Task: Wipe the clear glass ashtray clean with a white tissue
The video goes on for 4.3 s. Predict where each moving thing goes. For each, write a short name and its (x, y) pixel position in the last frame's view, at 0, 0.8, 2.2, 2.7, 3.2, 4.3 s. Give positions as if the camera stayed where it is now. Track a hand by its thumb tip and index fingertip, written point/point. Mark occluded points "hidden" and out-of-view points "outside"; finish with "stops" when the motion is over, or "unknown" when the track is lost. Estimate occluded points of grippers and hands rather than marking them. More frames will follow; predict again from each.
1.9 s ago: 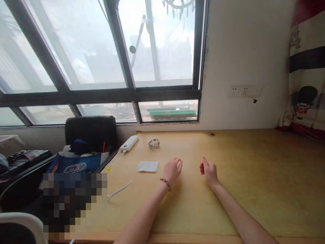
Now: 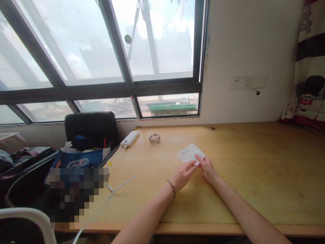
white tissue: (191, 154) (194, 167) (192, 164) (191, 163) (201, 149) (203, 162)
clear glass ashtray: (154, 139) (154, 139) (154, 139) (155, 138) (187, 143) (197, 153)
left hand: (194, 170)/(199, 167) (188, 161)/(190, 162) (157, 143)/(156, 139) (157, 142)/(157, 140) (187, 152)/(189, 151) (197, 157)/(197, 157)
right hand: (197, 156)/(193, 155) (197, 157)/(194, 157) (198, 161)/(196, 161) (197, 156)/(196, 162) (207, 149)/(204, 148) (201, 152)/(200, 159)

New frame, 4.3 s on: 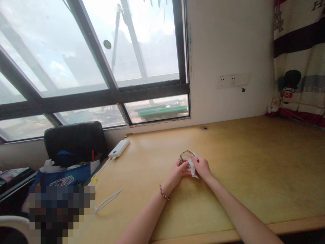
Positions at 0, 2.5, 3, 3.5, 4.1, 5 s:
white tissue: (193, 167) (187, 159) (187, 159) (188, 159) (189, 159) (192, 162)
clear glass ashtray: (187, 159) (178, 156) (178, 156) (181, 157) (184, 158) (185, 165)
left hand: (188, 162)/(189, 162) (180, 160)/(181, 158) (181, 160)/(182, 158) unknown

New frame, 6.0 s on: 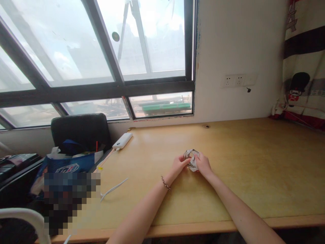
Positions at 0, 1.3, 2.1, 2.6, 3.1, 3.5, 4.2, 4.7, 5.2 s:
left hand: (192, 160)/(192, 160) (189, 159)/(190, 161) (193, 163)/(193, 158) (186, 154)/(190, 158) (191, 159)/(193, 159) (186, 155)/(191, 165) (183, 154)/(188, 167) (191, 158)/(192, 160) (187, 156)/(190, 167)
right hand: (196, 154)/(195, 156) (195, 156)/(194, 158) (194, 156)/(192, 162) (192, 158)/(192, 163) (192, 158)/(192, 164) (195, 155)/(195, 158) (194, 157)/(194, 159) (191, 157)/(194, 165) (193, 158)/(194, 160)

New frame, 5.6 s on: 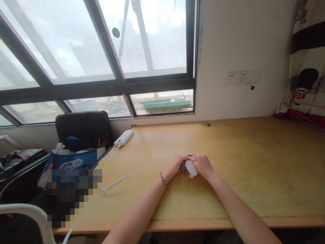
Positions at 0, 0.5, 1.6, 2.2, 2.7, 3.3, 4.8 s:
white tissue: (191, 168) (200, 155) (183, 153) (185, 159) (193, 156) (188, 153) (184, 155)
clear glass ashtray: (188, 163) (201, 149) (189, 151) (190, 154) (191, 152) (187, 153) (194, 150)
left hand: (187, 156)/(186, 166) (193, 160)/(194, 163) (184, 158)/(187, 158) (184, 156)/(186, 154) (194, 168)/(195, 158) (195, 168)/(196, 159) (180, 150)/(184, 155)
right hand: (190, 159)/(191, 160) (199, 149)/(196, 152) (188, 154)/(190, 152) (192, 151)/(189, 155) (194, 150)/(193, 153) (195, 150)/(189, 151) (201, 147)/(196, 149)

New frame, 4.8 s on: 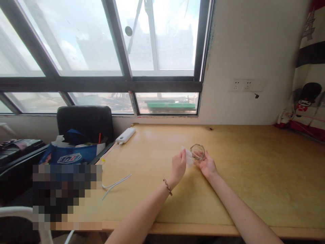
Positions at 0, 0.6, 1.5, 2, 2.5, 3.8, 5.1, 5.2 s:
white tissue: (189, 157) (185, 150) (192, 152) (189, 150) (185, 149) (188, 149) (193, 151) (194, 152)
clear glass ashtray: (198, 152) (190, 157) (201, 154) (195, 156) (189, 160) (195, 157) (199, 159) (200, 157)
left hand: (185, 152)/(188, 158) (183, 150)/(191, 150) (192, 159)/(197, 158) (188, 154)/(192, 156) (184, 150)/(188, 154) (186, 151)/(189, 158) (192, 155)/(195, 162) (192, 156)/(196, 161)
right hand: (205, 151)/(200, 152) (191, 163)/(194, 148) (195, 157)/(206, 147) (191, 161)/(199, 147) (188, 170)/(191, 151) (204, 152)/(192, 152) (203, 153)/(194, 154) (205, 152)/(196, 153)

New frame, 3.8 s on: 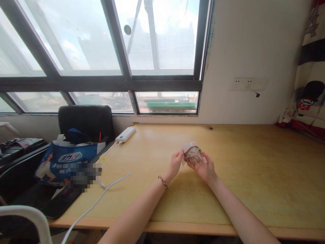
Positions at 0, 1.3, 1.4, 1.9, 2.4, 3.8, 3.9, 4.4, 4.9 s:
white tissue: (187, 148) (192, 151) (192, 151) (197, 155) (193, 154) (196, 152) (193, 152) (188, 156) (191, 162)
clear glass ashtray: (193, 156) (198, 158) (199, 157) (201, 155) hidden (197, 160) (196, 162) (201, 155) (200, 152)
left hand: (184, 151)/(188, 158) (191, 155)/(194, 161) (191, 155)/(195, 160) (197, 166)/(203, 158) (194, 160)/(200, 155) (196, 162)/(202, 155) (193, 157)/(198, 155) (188, 154)/(194, 157) (188, 155)/(193, 154)
right hand: (202, 152)/(191, 151) (202, 152)/(192, 154) (204, 152)/(194, 152) (207, 151)/(201, 150) unknown

